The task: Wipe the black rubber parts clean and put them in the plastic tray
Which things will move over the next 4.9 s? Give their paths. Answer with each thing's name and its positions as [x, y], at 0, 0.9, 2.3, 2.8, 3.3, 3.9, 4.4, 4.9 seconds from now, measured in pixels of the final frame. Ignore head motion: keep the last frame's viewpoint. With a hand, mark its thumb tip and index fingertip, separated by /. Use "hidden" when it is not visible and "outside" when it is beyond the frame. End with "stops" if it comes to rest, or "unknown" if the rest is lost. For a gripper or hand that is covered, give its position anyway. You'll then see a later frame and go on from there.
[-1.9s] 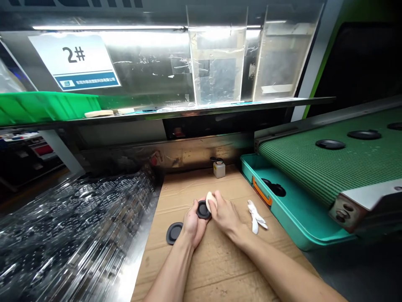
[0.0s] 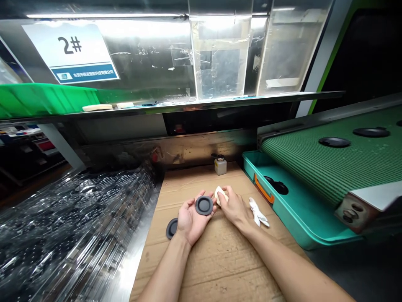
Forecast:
cream wiping sponge: [220, 195] [224, 203] [224, 203] [219, 199] [203, 201] [209, 207] [210, 204] [215, 197]
left hand: [197, 198]/[203, 191] [216, 211]/[201, 189] [219, 205]/[205, 188] [190, 197]/[197, 192] [195, 196]/[201, 191] stops

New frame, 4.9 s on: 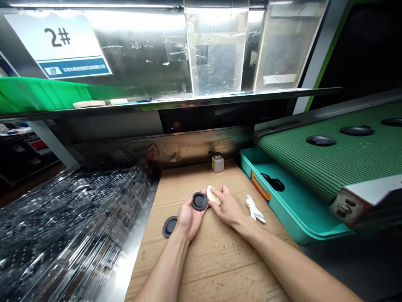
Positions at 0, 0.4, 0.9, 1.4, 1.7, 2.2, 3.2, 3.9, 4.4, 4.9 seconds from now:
round black rubber part: [199, 201] [201, 203] [218, 208] [219, 209] [218, 209] [217, 207] [218, 207] [218, 208] [209, 203] [171, 222]
left hand: [194, 195]/[199, 191] [196, 196]/[201, 190] [229, 217]/[210, 186] [232, 221]/[207, 187] [230, 219]/[210, 187] [227, 217]/[205, 187] [228, 217]/[205, 187] [228, 217]/[207, 187] [214, 205]/[207, 188] [174, 209]/[173, 207]
right hand: [210, 205]/[208, 193] [215, 201]/[216, 191] [220, 206]/[216, 193] [218, 205]/[216, 193] [219, 205]/[216, 193] [219, 207]/[216, 193] [219, 205]/[216, 193] [219, 206]/[217, 194] [217, 203]/[216, 193] [215, 202]/[217, 193]

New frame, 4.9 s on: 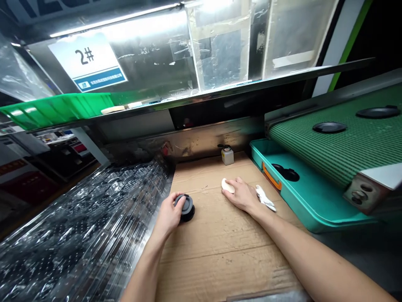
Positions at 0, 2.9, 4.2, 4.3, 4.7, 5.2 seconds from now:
round black rubber part: [184, 205] [185, 214] stops
round black rubber part: [330, 128] [234, 184] [210, 194] [210, 194] [212, 191] [213, 191]
cream wiping sponge: [227, 185] hidden [214, 187] [214, 185] [213, 190] [232, 184]
left hand: [186, 195]/[186, 194] [239, 175]/[239, 171] [208, 184]/[216, 181] [209, 184]/[217, 182] [209, 185]/[217, 183] [207, 184]/[214, 182]
right hand: [224, 190]/[226, 182] [231, 188]/[230, 182] [213, 198]/[209, 188] [213, 197]/[209, 187] [214, 197]/[210, 188] [231, 190]/[232, 178]

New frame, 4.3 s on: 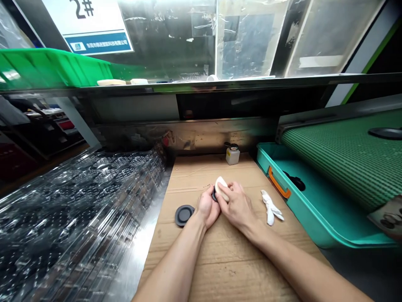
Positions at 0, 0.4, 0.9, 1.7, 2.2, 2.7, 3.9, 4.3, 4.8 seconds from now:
cream wiping sponge: [221, 186] [220, 191] [238, 187] [228, 196] [230, 197] [229, 204] [223, 188] [223, 186] [224, 184]
right hand: [219, 200]/[215, 187] [221, 199]/[216, 188] [237, 192]/[239, 180] [229, 195]/[223, 189] [231, 193]/[224, 190] [232, 199]/[224, 195] [224, 191]/[222, 181] stops

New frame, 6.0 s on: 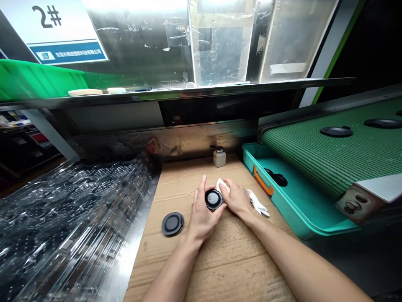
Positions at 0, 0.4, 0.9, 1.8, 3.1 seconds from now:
round black rubber part: [214, 199] [215, 200] [214, 199] [205, 201] [208, 197]
cream wiping sponge: [222, 185] [222, 186] [222, 186] [209, 193] [218, 195]
left hand: [223, 207]/[206, 179] [222, 205]/[204, 178] [226, 208]/[204, 177] [202, 189]/[209, 189] [205, 188]/[211, 189]
right hand: [222, 185]/[223, 181] [221, 185]/[223, 182] [221, 186]/[222, 182] [212, 195]/[211, 183] [220, 192]/[215, 189]

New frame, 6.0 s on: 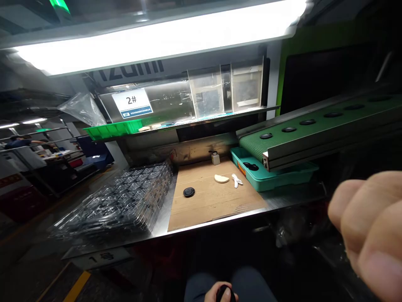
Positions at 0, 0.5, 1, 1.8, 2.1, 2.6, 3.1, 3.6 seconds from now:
round black rubber part: hidden hidden [199, 187] [201, 175] stops
cream wiping sponge: [221, 179] [221, 179] [211, 176] [205, 175] [206, 174] [206, 174] [206, 180] [207, 174]

